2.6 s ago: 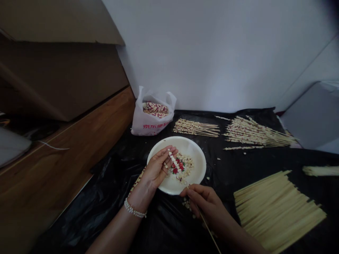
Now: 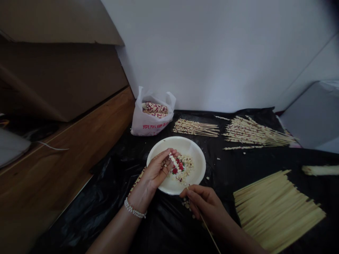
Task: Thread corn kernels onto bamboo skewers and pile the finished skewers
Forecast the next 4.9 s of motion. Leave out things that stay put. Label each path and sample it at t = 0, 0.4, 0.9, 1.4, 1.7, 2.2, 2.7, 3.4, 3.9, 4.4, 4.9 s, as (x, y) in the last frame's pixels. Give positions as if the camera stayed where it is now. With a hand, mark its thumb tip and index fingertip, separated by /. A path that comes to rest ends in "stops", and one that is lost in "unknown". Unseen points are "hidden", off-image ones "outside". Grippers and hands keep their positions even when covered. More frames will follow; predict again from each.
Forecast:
bamboo skewer threaded with corn kernels: (188, 188) (188, 189) (191, 185) (184, 182) (187, 180) (182, 186) (186, 183) (177, 191) (175, 193) (179, 190) (189, 184)
handful of corn kernels: hidden (167, 165) (171, 168) (172, 166) (181, 173) (169, 162) (178, 168) (160, 158) (162, 160) (170, 163) (167, 164)
right hand: (186, 190)/(180, 198) (185, 188)/(179, 197) (189, 184)/(183, 191) (185, 188)/(179, 198) (186, 184)/(182, 195) (182, 191)/(177, 202) (186, 186)/(179, 195) (177, 197)/(174, 211) (177, 200)/(174, 213) (180, 193)/(176, 205) (189, 186)/(183, 187)

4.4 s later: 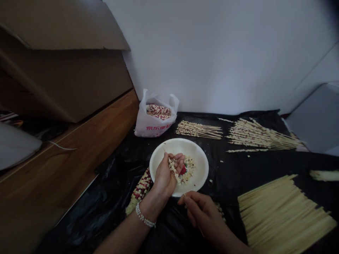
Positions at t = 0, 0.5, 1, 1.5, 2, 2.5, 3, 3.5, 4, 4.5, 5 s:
bamboo skewer threaded with corn kernels: (182, 191) (192, 185) (195, 186) (185, 192) (183, 190) (190, 186) (189, 184) (185, 188) (187, 186) (185, 186) (197, 181)
handful of corn kernels: (173, 164) (170, 165) (172, 159) (172, 164) (177, 171) (175, 165) (186, 174) (180, 168) (183, 171) (178, 168) (171, 161)
left hand: (168, 153)/(173, 156) (172, 160)/(173, 152) (172, 152)/(178, 150) (167, 151)/(173, 155) (172, 155)/(174, 163) (173, 154)/(179, 154) (183, 161)/(188, 168) (174, 154)/(179, 161) (178, 157)/(185, 165) (174, 156)/(177, 161) (175, 160)/(175, 149)
right hand: (183, 194)/(179, 207) (192, 187)/(186, 189) (194, 187)/(190, 195) (185, 196)/(182, 205) (184, 195)/(185, 208) (190, 188)/(185, 195) (189, 188)/(188, 199) (186, 192)/(186, 205) (187, 189)/(186, 200) (186, 192)/(185, 204) (196, 184)/(191, 186)

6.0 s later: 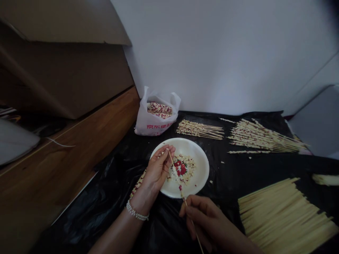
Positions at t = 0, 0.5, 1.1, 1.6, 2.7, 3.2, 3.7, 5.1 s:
handful of corn kernels: (162, 157) (162, 156) (165, 159) (166, 160) (165, 159) (165, 161) stops

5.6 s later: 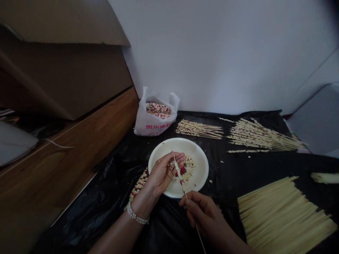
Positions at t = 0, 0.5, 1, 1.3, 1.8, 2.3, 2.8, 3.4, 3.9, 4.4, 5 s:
handful of corn kernels: (170, 167) (172, 165) (168, 163) (166, 163) (163, 162) (162, 161) (163, 161) (164, 157) (163, 162) (170, 167) (168, 162)
left hand: (175, 153)/(178, 153) (176, 155)/(181, 153) (172, 155)/(173, 150) (170, 154)/(172, 147) (167, 152)/(168, 147) (166, 151)/(166, 146) (167, 152)/(166, 147) (163, 148)/(167, 145) (167, 149)/(169, 148) (176, 154)/(180, 153) (173, 157)/(174, 149)
right hand: (184, 197)/(182, 208) (187, 193)/(183, 201) (186, 196)/(182, 205) (185, 198)/(182, 208) (182, 201)/(180, 213) (181, 202)/(179, 214) (182, 202)/(180, 213) (182, 201)/(180, 212) (182, 203)/(180, 214) (185, 196)/(181, 206) (186, 196)/(182, 206)

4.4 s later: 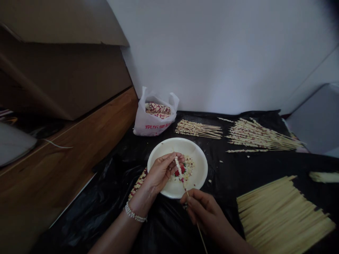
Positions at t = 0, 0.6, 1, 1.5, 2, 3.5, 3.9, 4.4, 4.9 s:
bamboo skewer threaded with corn kernels: (189, 196) (188, 196) (188, 197) (183, 200) stops
handful of corn kernels: (169, 167) (167, 162) (166, 161) (163, 161) (161, 161) (162, 156) stops
left hand: (176, 154)/(179, 153) (172, 157)/(173, 149) (170, 157)/(172, 149) (167, 153)/(167, 146) (165, 152)/(164, 147) stops
right hand: (184, 196)/(181, 206) (185, 196)/(181, 206) (184, 197)/(181, 207) (181, 203)/(179, 215) (180, 204)/(179, 216) (181, 202)/(179, 215) (182, 203)/(180, 216) stops

